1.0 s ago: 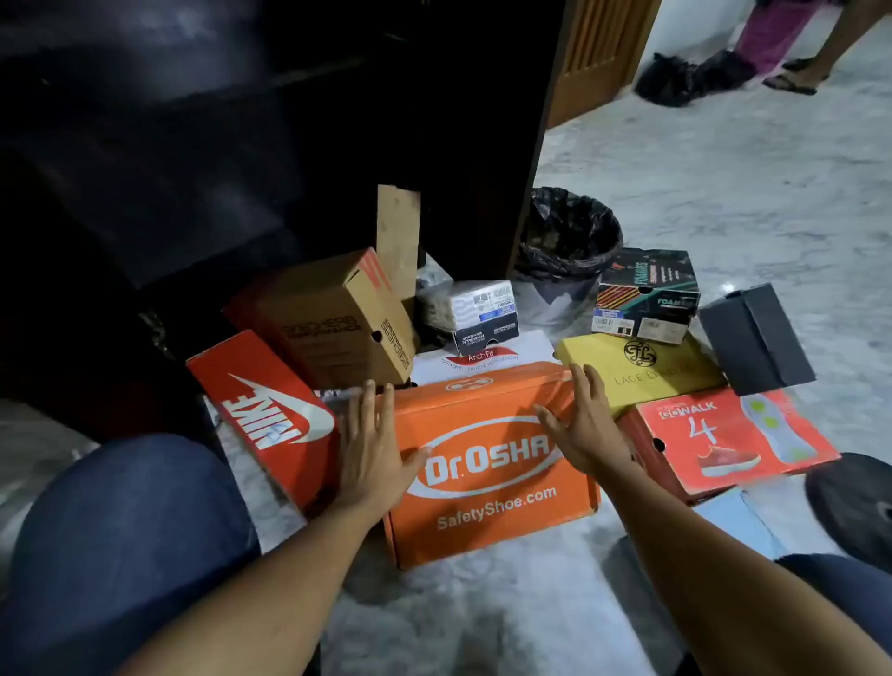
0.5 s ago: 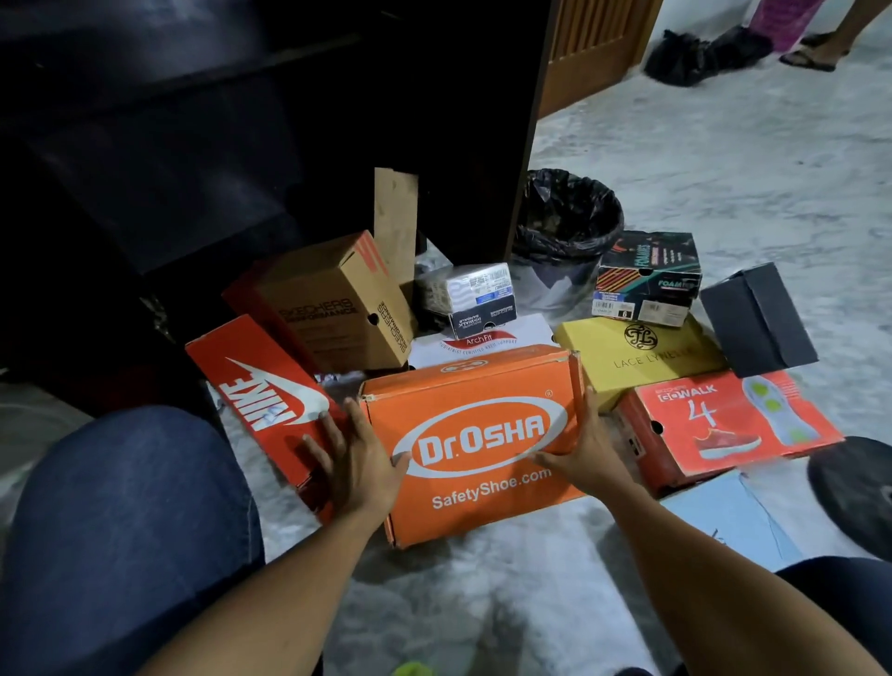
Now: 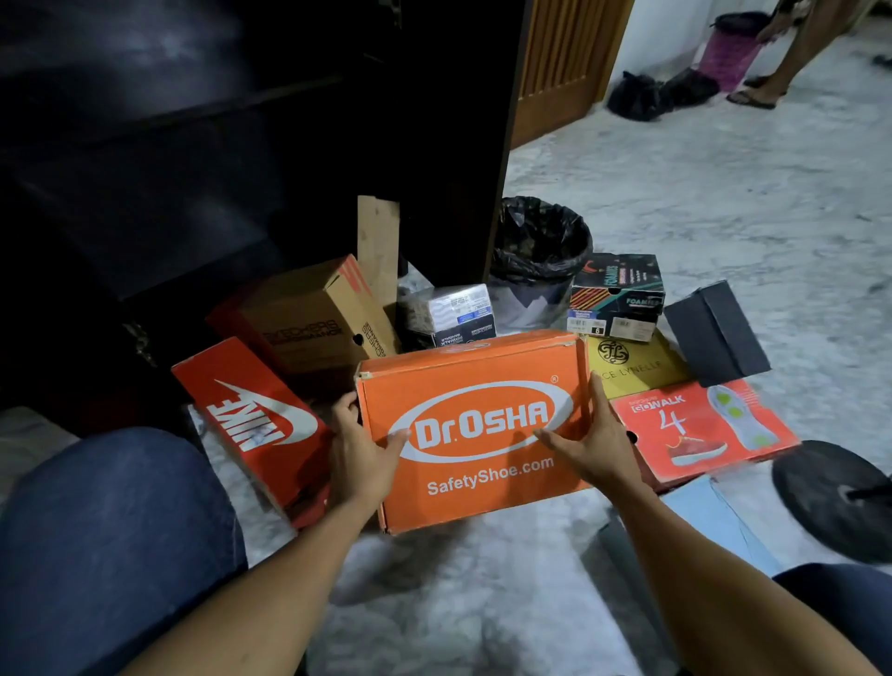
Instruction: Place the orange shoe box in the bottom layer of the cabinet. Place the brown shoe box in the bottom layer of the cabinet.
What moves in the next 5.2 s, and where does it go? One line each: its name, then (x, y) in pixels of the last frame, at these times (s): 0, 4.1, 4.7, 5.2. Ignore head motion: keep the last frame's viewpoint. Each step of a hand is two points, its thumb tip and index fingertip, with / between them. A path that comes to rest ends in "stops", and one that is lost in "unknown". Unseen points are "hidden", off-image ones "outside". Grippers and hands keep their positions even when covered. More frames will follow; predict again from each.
orange Dr. Osha shoe box: (477, 432) (169, 253) stops
left hand: (408, 431)/(360, 396) (198, 288)/(153, 287) (208, 296)/(143, 273) (265, 328)/(208, 311)
right hand: (532, 429)/(590, 371) (260, 247)/(271, 214) (273, 255)/(293, 206) (346, 358)/(364, 315)

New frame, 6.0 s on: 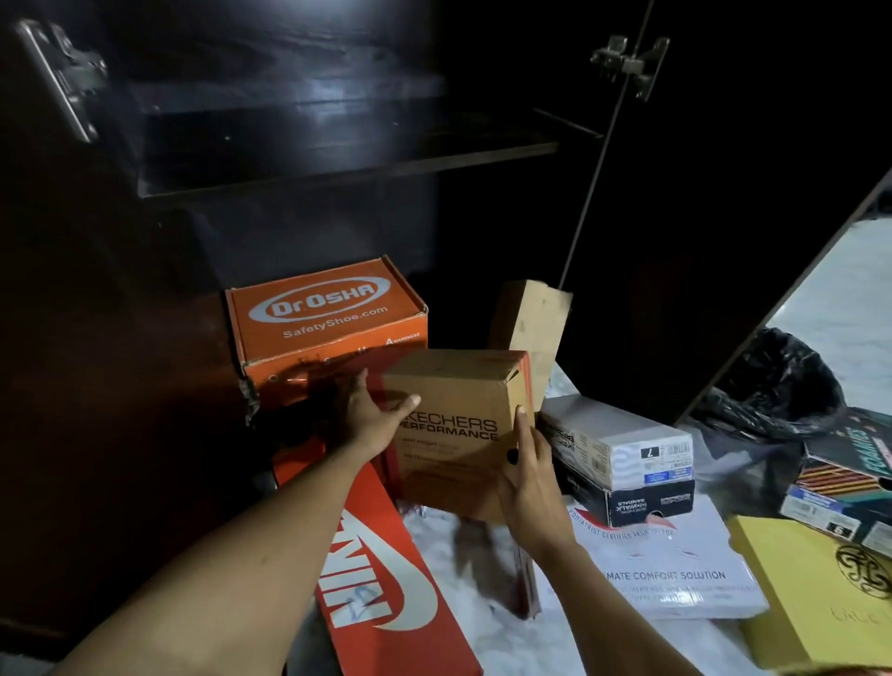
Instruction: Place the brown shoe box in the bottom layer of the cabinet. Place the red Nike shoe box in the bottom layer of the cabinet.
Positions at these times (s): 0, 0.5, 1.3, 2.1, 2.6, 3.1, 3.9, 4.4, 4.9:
brown and red Skechers shoe box: (446, 429) (449, 424) (468, 319) (341, 304) (312, 272) (308, 283) stops
red Nike shoe box: (374, 571) (374, 571) (374, 571) (374, 571) (374, 571) (374, 571) (398, 568) (403, 549) (416, 546)
left hand: (417, 395)/(361, 368) (413, 378)/(346, 356) (430, 398)/(368, 308) (318, 350)/(248, 358) (289, 325)/(249, 316) (334, 359)/(285, 344) (384, 537)/(370, 499) (406, 540)/(360, 487) (400, 508)/(351, 428)
right hand: (497, 465)/(523, 405) (507, 447)/(535, 397) (564, 318)/(576, 312) (389, 319)/(435, 297) (357, 309)/(392, 265) (400, 338)/(431, 289) (403, 655)/(434, 570) (500, 571)/(488, 536) (426, 613)/(515, 622)

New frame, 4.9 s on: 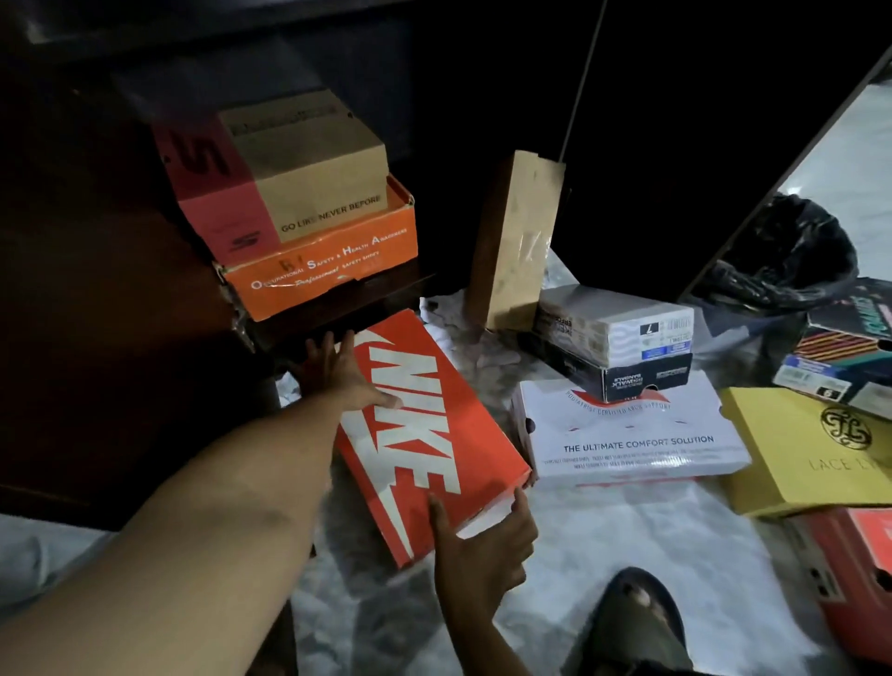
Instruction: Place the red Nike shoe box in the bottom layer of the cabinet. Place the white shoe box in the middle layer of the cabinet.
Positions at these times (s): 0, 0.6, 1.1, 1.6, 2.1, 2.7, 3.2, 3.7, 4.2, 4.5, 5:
red Nike shoe box: (418, 432) (420, 383) (453, 291) (427, 166) (314, 129) (270, 118) (272, 107) (257, 112) stops
left hand: (400, 400)/(344, 329) (385, 360)/(324, 336) (386, 310)/(332, 283) (386, 222)/(273, 194) (280, 171)/(132, 152) (285, 162)/(187, 107) (288, 152)/(200, 117) (468, 185)/(378, 121) (703, 190)/(580, 8) (668, 283)/(563, 160) (602, 395)/(533, 313)
right hand: (430, 485)/(515, 489) (415, 444)/(525, 404) (508, 396)/(598, 242) (534, 190)/(566, 93) (398, 124)/(438, 86) (335, 111)/(376, 68) (334, 150)/(342, 90) (601, 207)/(641, 114) outside (824, 312)/outside (798, 416)/(857, 335)

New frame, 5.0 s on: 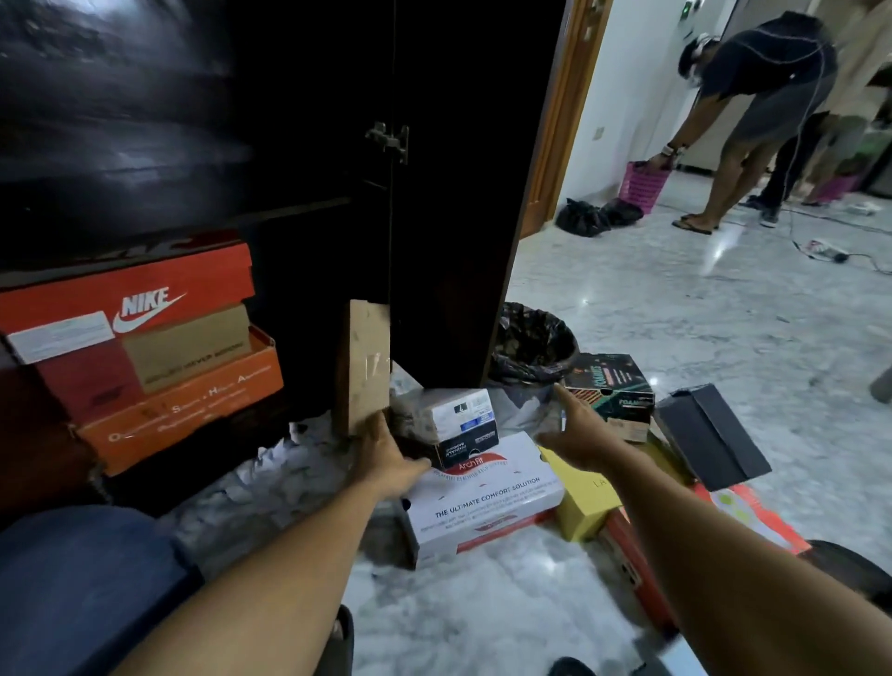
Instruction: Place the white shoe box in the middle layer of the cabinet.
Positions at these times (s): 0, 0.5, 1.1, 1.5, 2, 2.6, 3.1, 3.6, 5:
white and red Skechers Arch Fit shoe box: (481, 496) (471, 495) (448, 512) (449, 518) (445, 544) (437, 343) (364, 165) (330, 155) (331, 168)
left hand: (429, 457)/(373, 409) (443, 534)/(391, 491) (421, 559)/(373, 499) (409, 564)/(373, 501) (409, 553)/(379, 508) (383, 367)/(340, 298) (298, 166)/(235, 128) (326, 168)/(307, 146) (372, 394)/(344, 405)
right hand: (533, 438)/(551, 384) (495, 485)/(532, 454) (484, 523)/(501, 504) (486, 568)/(517, 519) (486, 568)/(527, 535) (491, 379)/(552, 332) (408, 187)/(463, 163) (360, 182)/(370, 164) (352, 320)/(364, 287)

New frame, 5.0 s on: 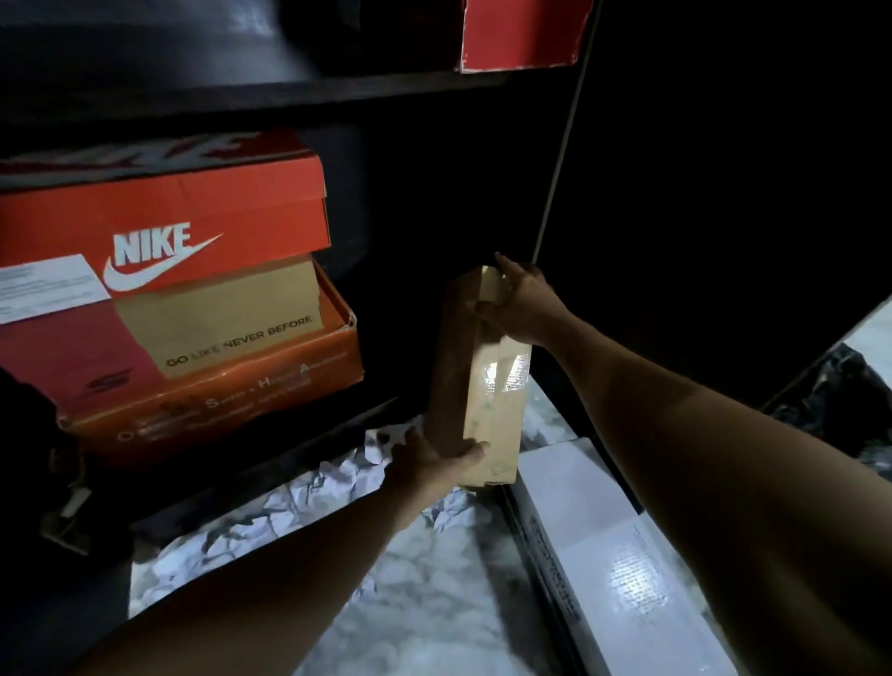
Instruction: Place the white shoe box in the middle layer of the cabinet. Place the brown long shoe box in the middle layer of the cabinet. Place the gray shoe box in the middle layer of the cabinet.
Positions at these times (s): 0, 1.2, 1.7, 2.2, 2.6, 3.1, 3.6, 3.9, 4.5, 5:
long plain brown shoe box: (481, 376) hidden hidden outside outside outside hidden hidden hidden hidden
gray Skechers GoWalk shoe box with dark lid: (613, 565) (613, 565) (613, 565) (613, 565) (613, 565) (613, 565) (613, 565) (613, 565) (619, 589) (629, 581)
left hand: (487, 439)/(441, 432) (551, 272)/(337, 147) outside outside outside outside outside (660, 270)/(619, 198) (562, 564)/(535, 444) (564, 557)/(535, 446)
right hand: (471, 307)/(497, 252) outside unknown

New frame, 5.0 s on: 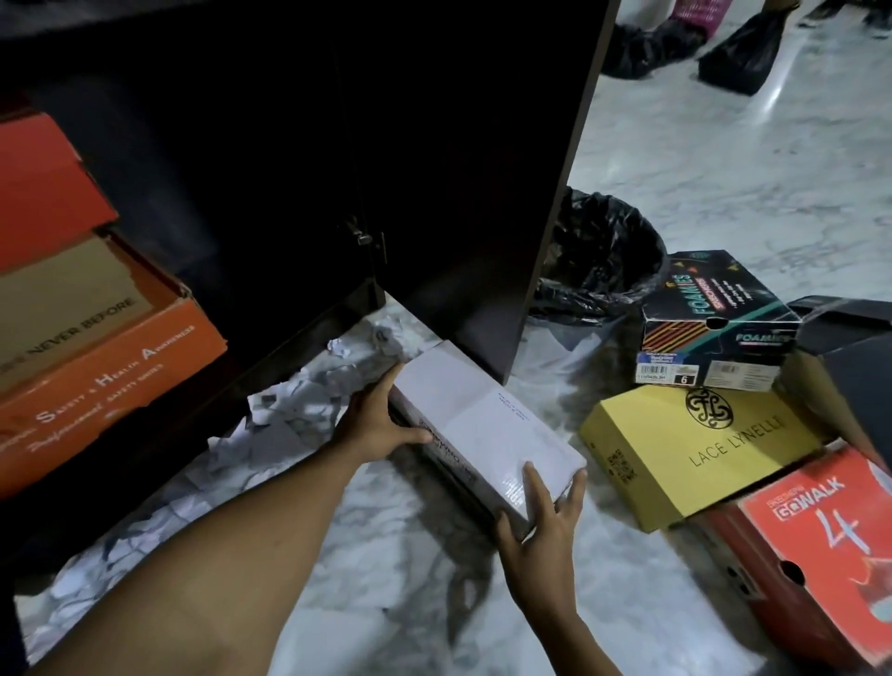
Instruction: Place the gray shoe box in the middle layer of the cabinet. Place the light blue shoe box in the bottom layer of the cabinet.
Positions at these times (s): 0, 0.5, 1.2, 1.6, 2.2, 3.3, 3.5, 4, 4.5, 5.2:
gray Skechers GoWalk shoe box with dark lid: (485, 436) (497, 523) (514, 522) (512, 530) hidden hidden hidden outside hidden hidden
left hand: (436, 438)/(401, 359) (445, 459)/(380, 434) (450, 530)/(399, 492) (450, 525)/(393, 488) (419, 385)/(277, 235) outside outside outside outside unknown
right hand: (501, 519)/(518, 468) (572, 529)/(614, 514) (561, 566)/(637, 507) (555, 573)/(607, 521) (576, 450)/(750, 273) outside outside outside unknown

